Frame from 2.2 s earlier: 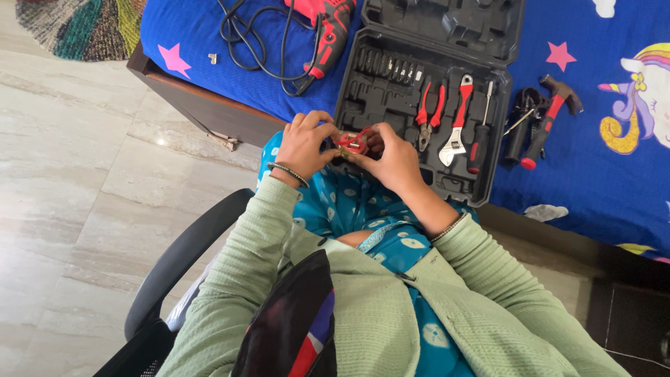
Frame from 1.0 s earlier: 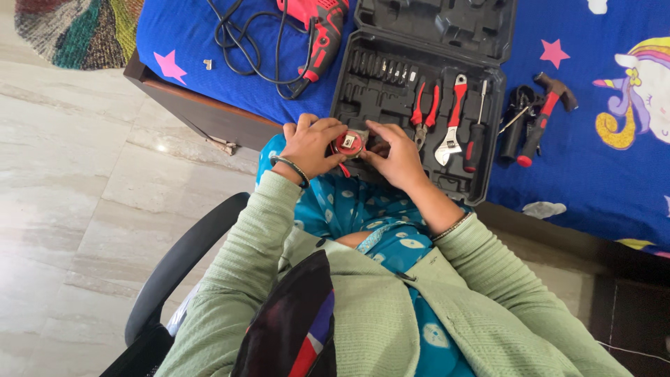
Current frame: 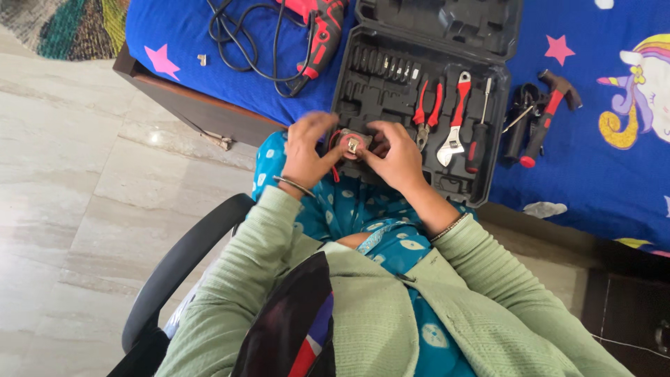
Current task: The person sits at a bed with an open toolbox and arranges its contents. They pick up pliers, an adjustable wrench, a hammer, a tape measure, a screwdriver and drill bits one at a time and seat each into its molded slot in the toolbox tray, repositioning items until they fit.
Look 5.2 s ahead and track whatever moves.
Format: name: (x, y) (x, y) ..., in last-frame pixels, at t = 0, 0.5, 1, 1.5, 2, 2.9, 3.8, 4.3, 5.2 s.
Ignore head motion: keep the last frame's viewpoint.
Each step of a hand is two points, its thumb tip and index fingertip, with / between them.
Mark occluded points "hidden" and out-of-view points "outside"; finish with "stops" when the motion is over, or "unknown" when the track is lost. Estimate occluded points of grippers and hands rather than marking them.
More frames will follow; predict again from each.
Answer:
left hand: (345, 147)/(335, 118) (347, 147)/(346, 145) (349, 139)/(328, 130) (350, 137)/(329, 126) (353, 151)/(334, 125) (340, 160)/(334, 117) (339, 161)/(329, 123) (342, 157)/(328, 122) (344, 142)/(334, 138)
right hand: (360, 153)/(370, 128) (358, 150)/(375, 123) (365, 150)/(375, 125) (363, 149)/(377, 124) (361, 155)/(375, 122) (358, 163)/(339, 141) (361, 162)/(336, 141) (357, 154)/(331, 138) (357, 146)/(347, 129)

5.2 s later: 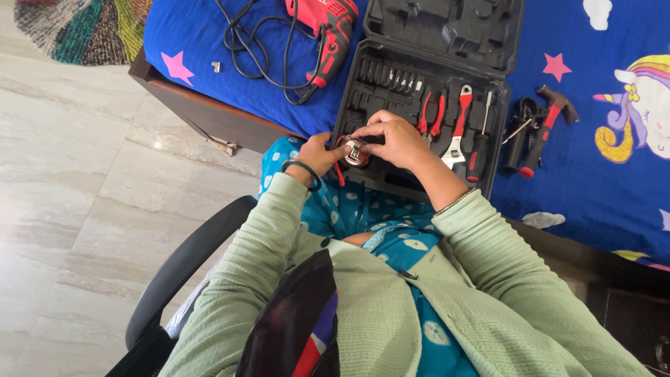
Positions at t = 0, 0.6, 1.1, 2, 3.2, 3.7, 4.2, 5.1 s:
red tape measure: (355, 153) (357, 153) (358, 157) (361, 154) (360, 157) (367, 155) (376, 156) (359, 154)
left hand: (350, 149)/(340, 144) (349, 140)/(341, 150) (350, 145)/(336, 154) (349, 170)/(358, 137) (346, 171)/(355, 141) (355, 179)/(366, 147) (348, 184)/(371, 148) (363, 174)/(377, 148)
right hand: (364, 152)/(354, 135) (354, 144)/(353, 133) (355, 145)/(352, 136) (381, 158)/(381, 151) (367, 169)/(372, 149) (385, 180)/(382, 145) (392, 199)/(379, 151) (385, 200)/(382, 159)

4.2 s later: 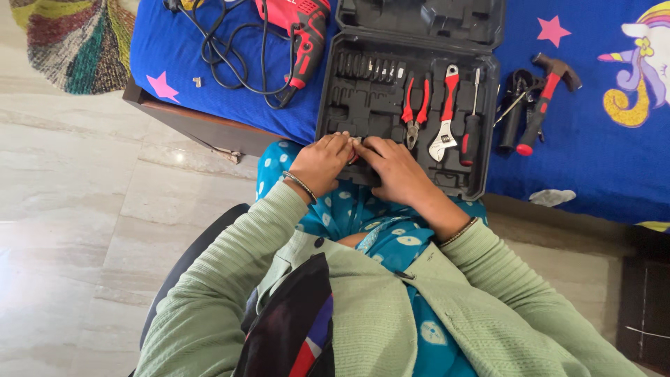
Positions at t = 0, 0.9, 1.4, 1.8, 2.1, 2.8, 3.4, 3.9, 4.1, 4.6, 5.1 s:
red tape measure: (353, 150) (335, 150) (325, 150) stops
black drill side handle: (513, 114) (513, 114) (513, 114) (496, 117) (484, 115) (505, 103) (493, 107) stops
black strip of screwdriver bits: hidden hidden hidden (522, 117) (522, 117) (534, 119) (543, 120) (462, 148) (456, 159) (443, 168) (436, 177)
left hand: (331, 181)/(349, 141) (345, 169)/(355, 141) (435, 177)/(454, 140) (489, 120)/(521, 94) (479, 99)/(496, 80) (480, 107)/(494, 96) (459, 134)/(470, 120) (451, 133)/(453, 139) (437, 157)/(442, 148) (422, 165)/(433, 163) (415, 171)/(429, 167)
right hand: (376, 192)/(354, 144) (370, 193)/(362, 152) (494, 137)/(506, 125) (536, 139)/(548, 124) (531, 139)/(544, 129) (499, 123)/(521, 120) (559, 122)/(564, 119) (482, 152)/(480, 142) (471, 161)/(465, 149) (454, 173)/(455, 165) (451, 173)/(451, 167)

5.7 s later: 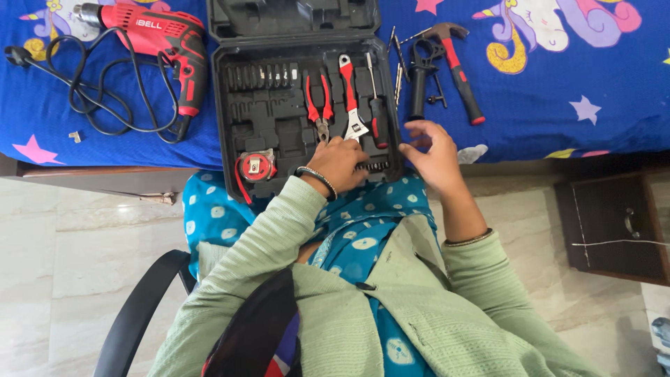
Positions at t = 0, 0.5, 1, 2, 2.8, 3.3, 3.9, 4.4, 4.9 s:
black strip of screwdriver bits: (373, 165) (370, 167) (370, 169) (361, 177) stops
left hand: (364, 178)/(366, 161) (358, 196)/(362, 175) (353, 196)/(366, 167) (398, 125)/(399, 114) (388, 53)/(389, 51) (401, 52)/(399, 27) (399, 63)/(395, 50) (401, 82)/(391, 79) (395, 84)/(401, 71)
right hand: (401, 149)/(407, 129) (377, 166)/(393, 140) (382, 158)/(392, 139) (413, 118)/(422, 102) (387, 96)/(415, 77) (394, 87)/(407, 78) (421, 89)/(431, 83) (435, 97)/(437, 91) (407, 106)/(416, 103)

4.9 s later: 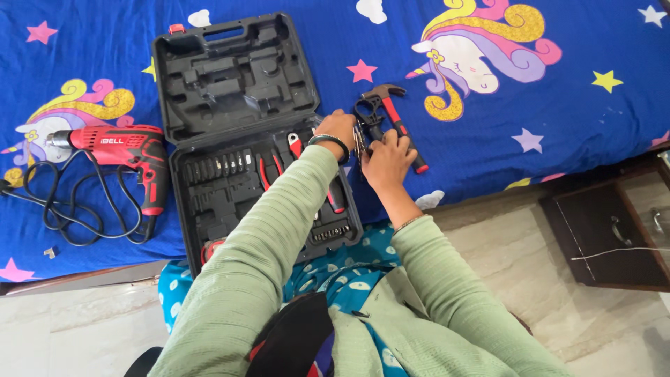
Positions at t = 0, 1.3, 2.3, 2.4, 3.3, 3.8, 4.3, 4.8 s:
thin metal drill bit: hidden (262, 174) (234, 165) (234, 165) (236, 166) (238, 165) (243, 167) (237, 168)
left hand: (350, 136)/(354, 123) (248, 171)/(260, 167) (227, 202)/(232, 177) (230, 198)/(231, 179) (237, 203)/(234, 186) (237, 200)/(236, 184) (247, 200)/(245, 182) (322, 203)/(320, 179)
right hand: (364, 155)/(372, 151) (276, 214)/(284, 210) (241, 179)/(255, 181) (240, 175)/(241, 169) (235, 176)/(229, 158) (234, 174)/(230, 155) (248, 191)/(239, 174) (346, 166)/(344, 163)

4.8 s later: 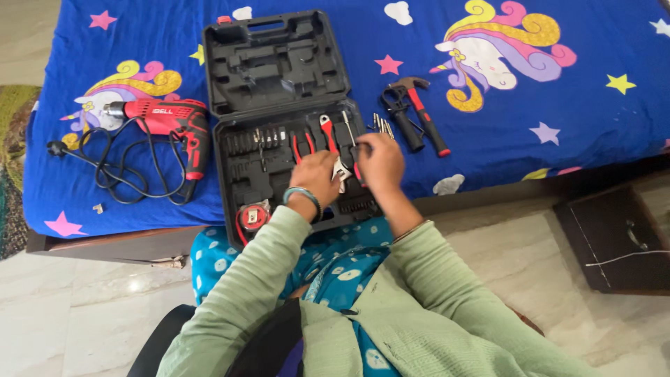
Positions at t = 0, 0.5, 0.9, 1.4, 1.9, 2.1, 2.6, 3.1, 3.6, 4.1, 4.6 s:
long silver twist drill bit: (383, 139) (381, 138) (361, 128) hidden hidden hidden (247, 156) (225, 151) stops
left hand: (336, 177)/(335, 156) (368, 183)/(372, 164) (359, 155)/(369, 151) (256, 143)/(274, 156) (291, 172)/(284, 163) (287, 177)/(282, 163) (222, 194)/(213, 182) (227, 188)/(214, 164) (225, 184)/(217, 170) stops
right hand: (361, 143)/(360, 139) (381, 154)/(388, 155) (367, 158)/(365, 163) (309, 201)/(307, 205) (289, 183)/(293, 188) (290, 168)/(288, 170) (246, 127)/(249, 133) (219, 123)/(223, 124) (218, 131)/(223, 132) (220, 159)/(216, 131) (218, 164)/(215, 132)

